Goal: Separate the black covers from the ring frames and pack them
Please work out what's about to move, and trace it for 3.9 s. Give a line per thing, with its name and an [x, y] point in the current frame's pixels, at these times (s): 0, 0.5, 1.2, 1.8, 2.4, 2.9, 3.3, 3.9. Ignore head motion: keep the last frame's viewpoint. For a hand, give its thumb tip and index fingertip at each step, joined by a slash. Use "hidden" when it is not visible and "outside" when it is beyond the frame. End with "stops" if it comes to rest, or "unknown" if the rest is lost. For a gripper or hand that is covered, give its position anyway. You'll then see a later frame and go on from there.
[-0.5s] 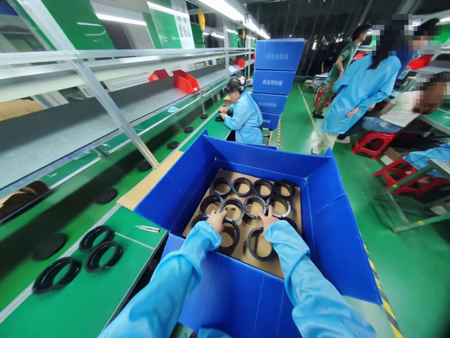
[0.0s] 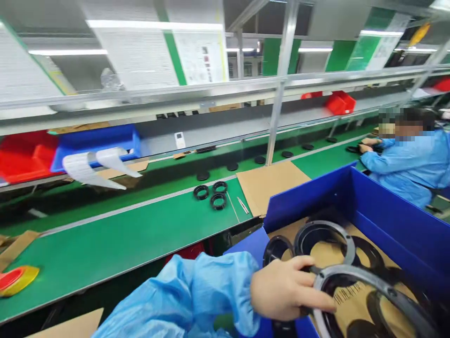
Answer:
bunch of black ring frames: [337, 277] [149, 228] [134, 232] stops
round black vent cover: hidden hidden [207, 165] [193, 174] [135, 187] [96, 212] [93, 219] [115, 217]
left hand: [312, 303]/[330, 309] [150, 229]/[160, 220] [137, 234]/[143, 225] [132, 239]/[135, 238] [135, 200]/[143, 199] [93, 222]/[122, 211] [86, 227]/[118, 215] [102, 222]/[131, 212]

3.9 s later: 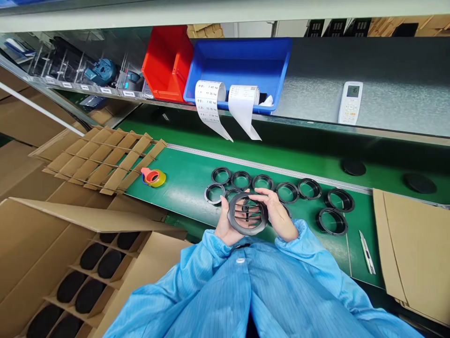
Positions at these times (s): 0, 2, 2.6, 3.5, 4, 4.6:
round black vent cover: [247, 214] [282, 214] stops
round black vent cover: hidden [345, 157] [264, 192] [261, 209] [267, 210] [330, 216]
left hand: [223, 195]/[249, 193] [244, 214]/[243, 212] [258, 187]/[260, 181] [244, 192]/[262, 190] [262, 194]/[274, 198] [271, 205]/[272, 204]
right hand: [268, 202]/[250, 198] [346, 154]/[341, 158] [269, 207]/[261, 213] [274, 201]/[260, 199] [262, 231]/[265, 201] [315, 216]/[337, 205]

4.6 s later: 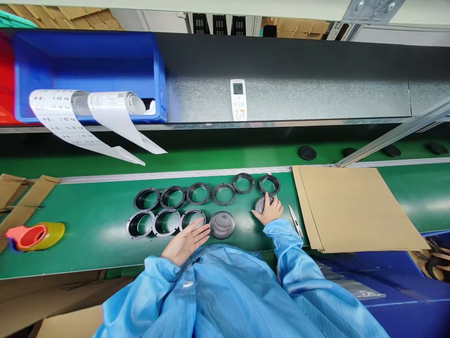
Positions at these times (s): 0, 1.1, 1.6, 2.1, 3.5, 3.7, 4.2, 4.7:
round black vent cover: [264, 206] [258, 215] stops
round black vent cover: [349, 152] hidden [297, 145] [267, 135] outside outside outside outside

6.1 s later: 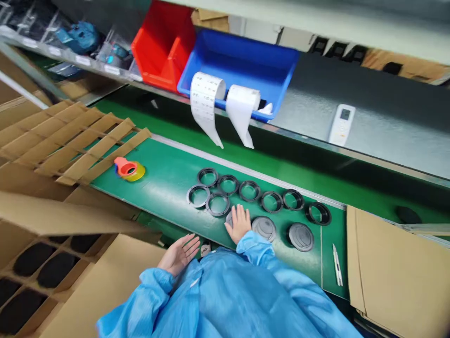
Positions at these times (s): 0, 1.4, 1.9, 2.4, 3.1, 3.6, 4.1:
black ring frame: [300, 239] [300, 239] [300, 239] [300, 239] [300, 239] [300, 239] [269, 230]
round black vent cover: [264, 229] [264, 229] [199, 233] [112, 252] [124, 249] [105, 245] [105, 245]
round black vent cover: [301, 237] [301, 237] [301, 237] [301, 237] [301, 237] [301, 237] [270, 227]
round black vent cover: [233, 220] [243, 230] [34, 307] [33, 312] [80, 284] [80, 276] [52, 285]
left hand: [191, 235]/[195, 233] [253, 248]/[247, 216] [85, 290]/[28, 294] [77, 307]/[57, 284] [108, 283]/[100, 267] [93, 276]/[93, 266] [102, 256]/[101, 246]

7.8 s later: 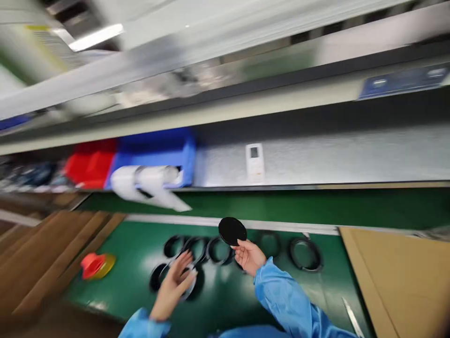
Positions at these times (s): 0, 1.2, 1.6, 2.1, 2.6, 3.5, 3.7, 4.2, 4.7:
round black vent cover: [232, 231] outside outside outside outside [180, 309] [188, 307] outside outside
right hand: [238, 241]/[237, 243] outside outside outside outside/[152, 336] [176, 316]/[180, 285] [186, 324]/[188, 289] outside/[160, 322] outside

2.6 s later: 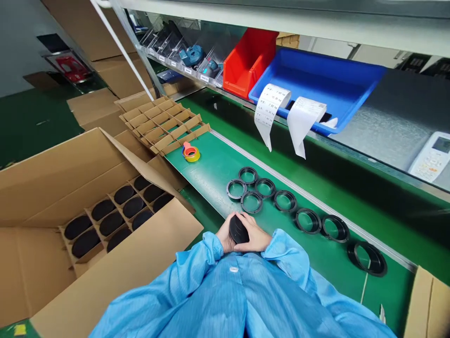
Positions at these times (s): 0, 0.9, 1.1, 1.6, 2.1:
round black vent cover: [238, 230] [249, 212] [249, 214] [243, 225] [205, 236]
left hand: [235, 212]/[249, 224] [214, 223]/[218, 224] [218, 228]/[220, 229] [239, 221]/[235, 221] [198, 233]/[198, 221]
right hand: [236, 251]/[237, 213] [245, 213]/[253, 199] [245, 222]/[252, 205] [242, 235]/[245, 209] [204, 239]/[211, 213]

